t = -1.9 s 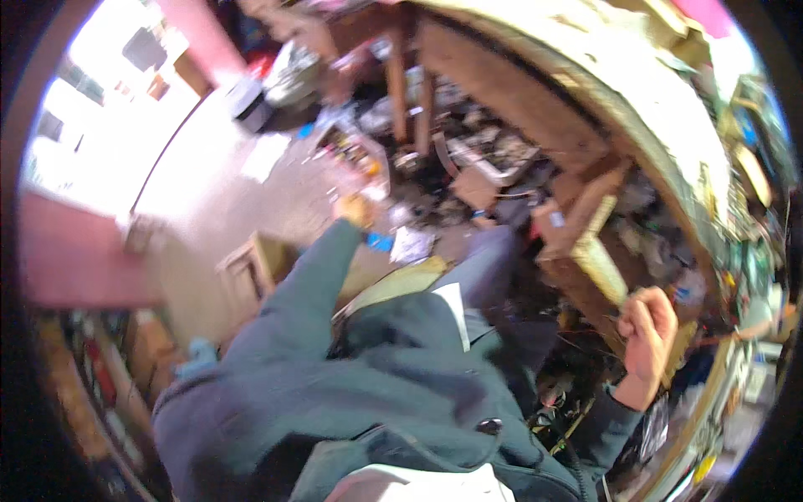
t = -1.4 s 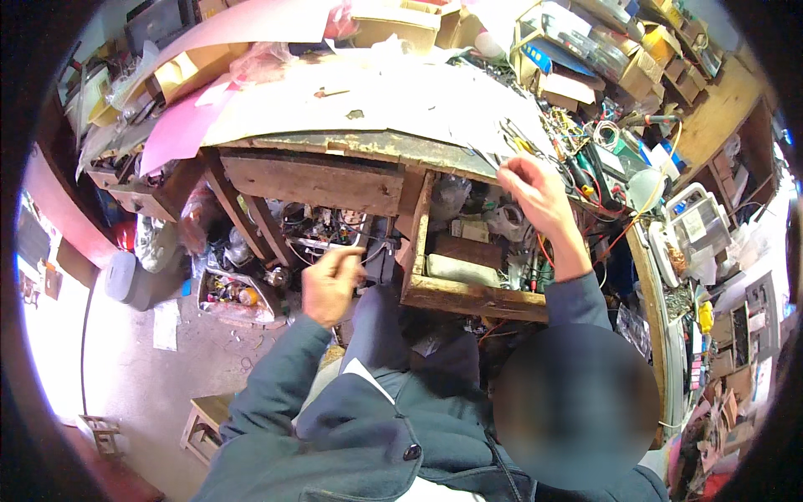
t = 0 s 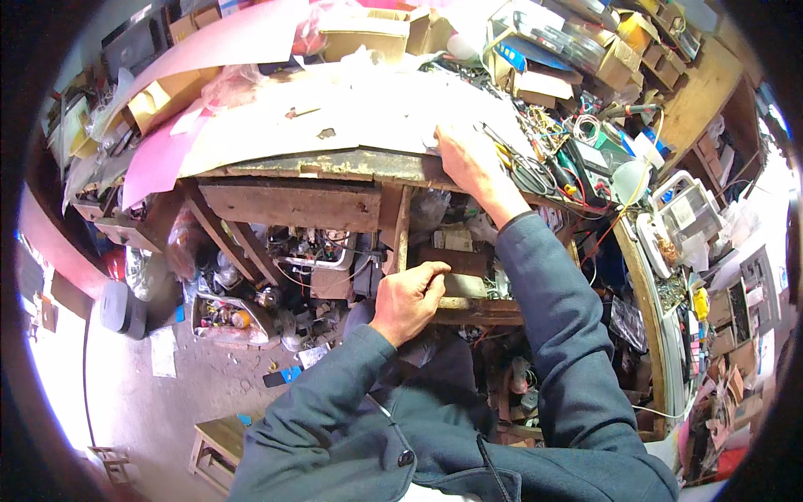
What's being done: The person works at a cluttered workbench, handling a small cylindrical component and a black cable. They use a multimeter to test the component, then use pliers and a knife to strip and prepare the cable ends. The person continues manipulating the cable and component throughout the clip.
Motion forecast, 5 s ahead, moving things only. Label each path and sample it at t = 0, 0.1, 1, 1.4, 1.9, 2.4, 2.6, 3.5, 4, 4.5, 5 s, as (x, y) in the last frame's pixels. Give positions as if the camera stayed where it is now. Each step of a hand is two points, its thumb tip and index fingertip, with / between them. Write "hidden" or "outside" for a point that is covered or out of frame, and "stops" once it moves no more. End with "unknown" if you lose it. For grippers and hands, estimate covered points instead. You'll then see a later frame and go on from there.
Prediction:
thin brown wire: hidden hidden (388, 273) (390, 280) (389, 276) (390, 277) (390, 278) (391, 280) (388, 290) (372, 284) (349, 282)
grey needle-nose pliers: (524, 169) (524, 169) (524, 169) (524, 169) (524, 169) (524, 169) (524, 169) (524, 169) (524, 169) (525, 155) (525, 139)
left hand: (441, 276)/(446, 266) (440, 276)/(445, 266) (340, 245)/(353, 240) (348, 266)/(355, 256) (323, 259)/(337, 257) (315, 264)/(335, 264) (312, 267)/(330, 265) (375, 294)/(378, 286) (368, 316)/(371, 297) (360, 303)/(366, 302) (341, 294)/(346, 276)
right hand: (446, 141)/(442, 136) (449, 130)/(446, 125) (421, 279)/(417, 269) (413, 284)/(410, 273) (416, 281)/(415, 270) (418, 277)/(416, 268) (417, 278)/(416, 269) (415, 290)/(410, 275) (433, 284)/(424, 277) (474, 165)/(481, 167) (478, 136)/(481, 134)

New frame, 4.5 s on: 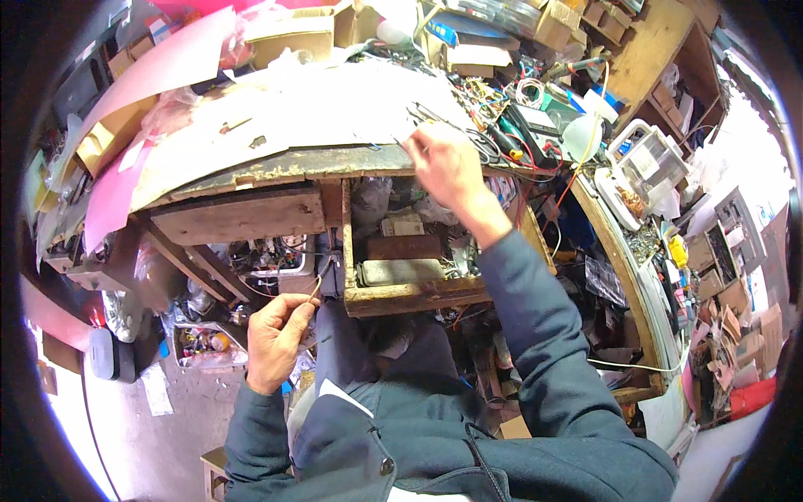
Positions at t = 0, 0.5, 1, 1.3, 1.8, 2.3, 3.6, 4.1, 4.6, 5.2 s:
thin brown wire: (317, 286) (294, 288) (288, 280) (295, 269) (295, 285) hidden hidden (296, 295) (325, 337) (258, 316)
grey needle-nose pliers: (453, 128) (450, 111) (447, 92) (342, 269) (327, 281) (281, 276) (284, 305) (290, 312) (286, 318) (255, 341)
yellow-handled wire cutters: (429, 130) (429, 130) (429, 130) (429, 130) (429, 130) (429, 130) (362, 218) (314, 288) (315, 293) (271, 298)
left hand: (309, 307)/(315, 306) (287, 302)/(290, 283) (287, 290)/(295, 279) (291, 287)/(299, 278) (292, 289)/(291, 280) (276, 269)/(302, 266) (273, 305)/(305, 306) (281, 315)/(314, 324) (275, 325)/(304, 345) (248, 348)/(278, 359)
right hand: (402, 147)/(410, 148) (409, 118)/(413, 115) (451, 112)/(431, 106) (355, 279)/(352, 282) (344, 303)/(359, 295) (327, 309)/(338, 295) (362, 227)/(366, 219) (326, 291)/(326, 282) (312, 302)/(329, 295) (266, 320)/(264, 314)

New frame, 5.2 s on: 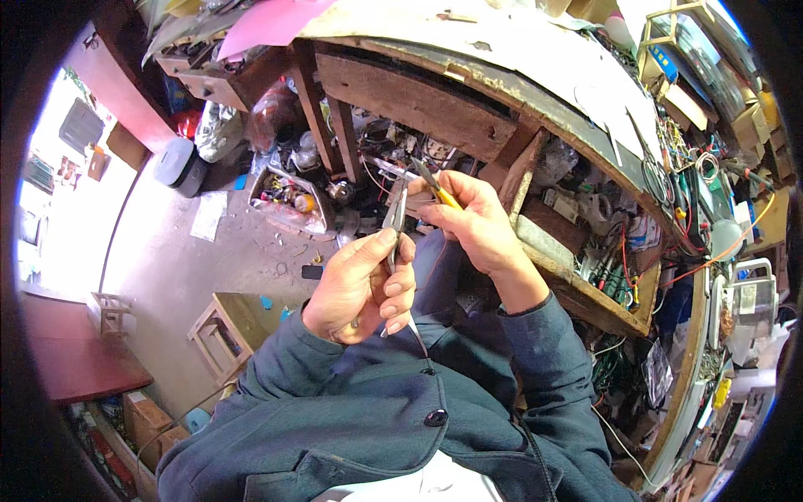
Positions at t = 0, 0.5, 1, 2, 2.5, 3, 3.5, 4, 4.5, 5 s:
thin brown wire: (414, 201) (417, 212) (426, 213) (394, 218) (368, 211) (368, 204) (411, 227) (421, 236) stops
grey needle-nose pliers: (395, 223) (395, 230) (399, 253) (347, 193) (328, 184) (327, 179) (349, 204) (374, 218) (376, 221) (383, 229)
yellow-handled wire cutters: (440, 192) (449, 195) (459, 195) (432, 210) (391, 194) (398, 189) (426, 169) (435, 177) (426, 186) (432, 182)
left hand: (383, 226)/(409, 255) (391, 234)/(431, 241) (399, 251)/(428, 254) (378, 215)/(380, 216) (358, 206)/(358, 211) (355, 202)/(357, 204) (365, 218)/(377, 200) (375, 241)/(391, 219) (374, 240)/(380, 224) (391, 243)/(406, 236)
right hand: (417, 210)/(418, 203) (416, 216)/(425, 203) (426, 205)/(440, 204) (407, 227)/(427, 218) (381, 211)/(396, 196) (379, 210)/(398, 200) (396, 194)/(424, 189) (411, 198)/(436, 194) (410, 205)/(433, 199) (406, 203)/(428, 197)

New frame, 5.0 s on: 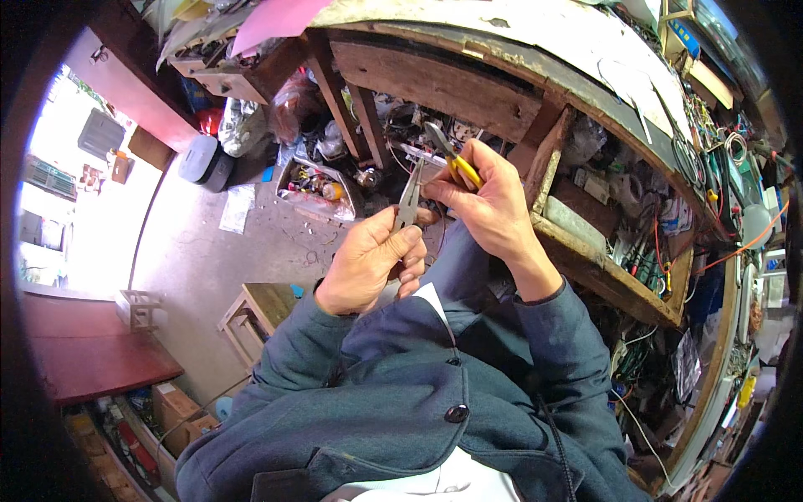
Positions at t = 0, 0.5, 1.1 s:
thin brown wire: (442, 223) (428, 211) (429, 209)
yellow-handled wire cutters: (457, 163) (444, 195) (431, 191)
right hand: (430, 186)/(453, 179) (456, 212)/(462, 202) (450, 213)/(458, 210)

